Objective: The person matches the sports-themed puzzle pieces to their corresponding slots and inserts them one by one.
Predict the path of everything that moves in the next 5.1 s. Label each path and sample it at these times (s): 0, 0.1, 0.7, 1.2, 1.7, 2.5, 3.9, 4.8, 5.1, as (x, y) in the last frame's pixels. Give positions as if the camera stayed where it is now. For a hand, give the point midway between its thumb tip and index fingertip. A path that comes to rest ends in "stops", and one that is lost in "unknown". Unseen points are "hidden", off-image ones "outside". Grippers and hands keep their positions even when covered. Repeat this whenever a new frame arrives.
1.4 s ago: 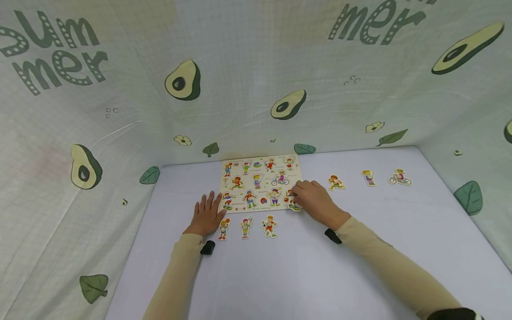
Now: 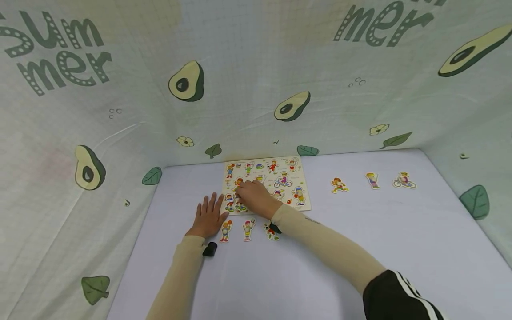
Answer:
skateboarder puzzle piece: (241, 203) (238, 202) (232, 203) stops
right hand: (237, 200) (235, 200) (231, 201) (228, 200) (228, 199) (260, 200) (340, 186) stops

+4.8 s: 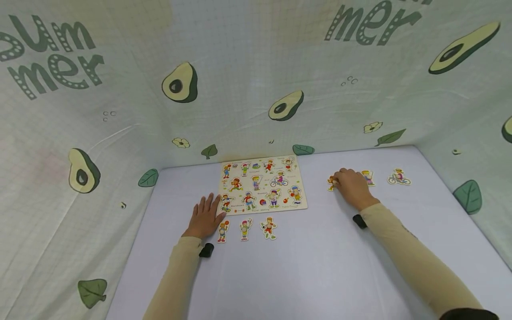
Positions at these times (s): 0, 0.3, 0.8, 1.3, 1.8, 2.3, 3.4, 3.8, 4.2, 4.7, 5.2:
runner puzzle piece: (334, 182) (333, 183) (325, 183) (313, 185) (293, 185) (271, 186) (237, 184) stops
right hand: (339, 183) (337, 183) (330, 183) (317, 186) (295, 186) (273, 189) (240, 184) (236, 182) stops

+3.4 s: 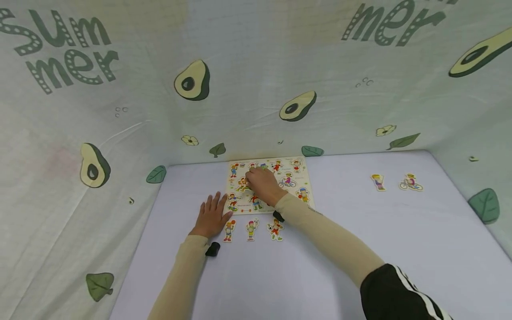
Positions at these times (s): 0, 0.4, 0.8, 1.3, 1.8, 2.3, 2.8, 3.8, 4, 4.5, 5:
right hand: (248, 184) (244, 182) (243, 182) (242, 181) (243, 182) (258, 179) (297, 181) (368, 181) (373, 180) (382, 180) (382, 179)

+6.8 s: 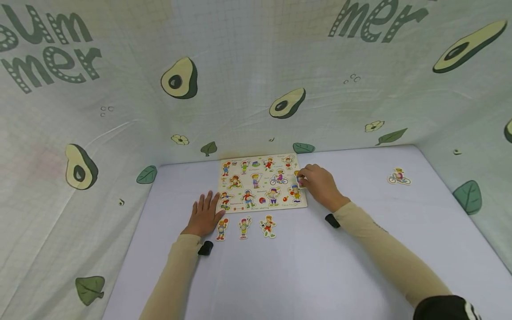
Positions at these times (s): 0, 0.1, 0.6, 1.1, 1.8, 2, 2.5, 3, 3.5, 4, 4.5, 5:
purple-shirted batter puzzle piece: (300, 179) (295, 179) (272, 178) (262, 178) (255, 179) stops
right hand: (302, 181) (296, 180) (272, 178) (261, 178) (255, 180) (255, 180) (256, 178) (274, 182) (306, 183) (348, 180) (382, 177) (400, 176)

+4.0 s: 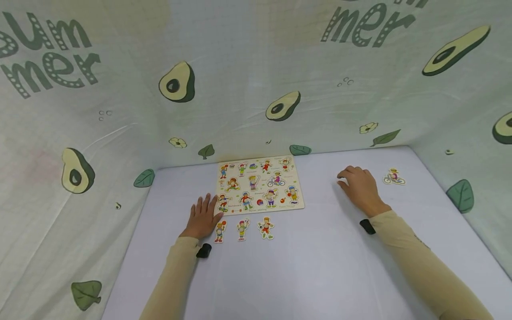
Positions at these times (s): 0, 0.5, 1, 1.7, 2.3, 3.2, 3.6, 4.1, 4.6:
cyclist puzzle piece: (394, 178) hidden hidden (393, 177) (374, 176) (309, 176) (289, 176) (277, 178) (275, 179)
right hand: (343, 181) (377, 178) (394, 176) (399, 176) (379, 176) (310, 175) (290, 176) (277, 178) (275, 179)

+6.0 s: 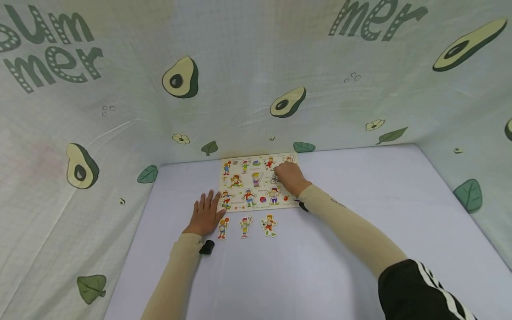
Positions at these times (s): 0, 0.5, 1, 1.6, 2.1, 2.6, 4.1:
soccer player puzzle piece: (269, 225) (269, 225) (269, 225) (269, 226) (270, 226) (273, 206) (270, 165)
right hand: (279, 178) (275, 190) (273, 226) (271, 228) (271, 224) (276, 206) (274, 163)

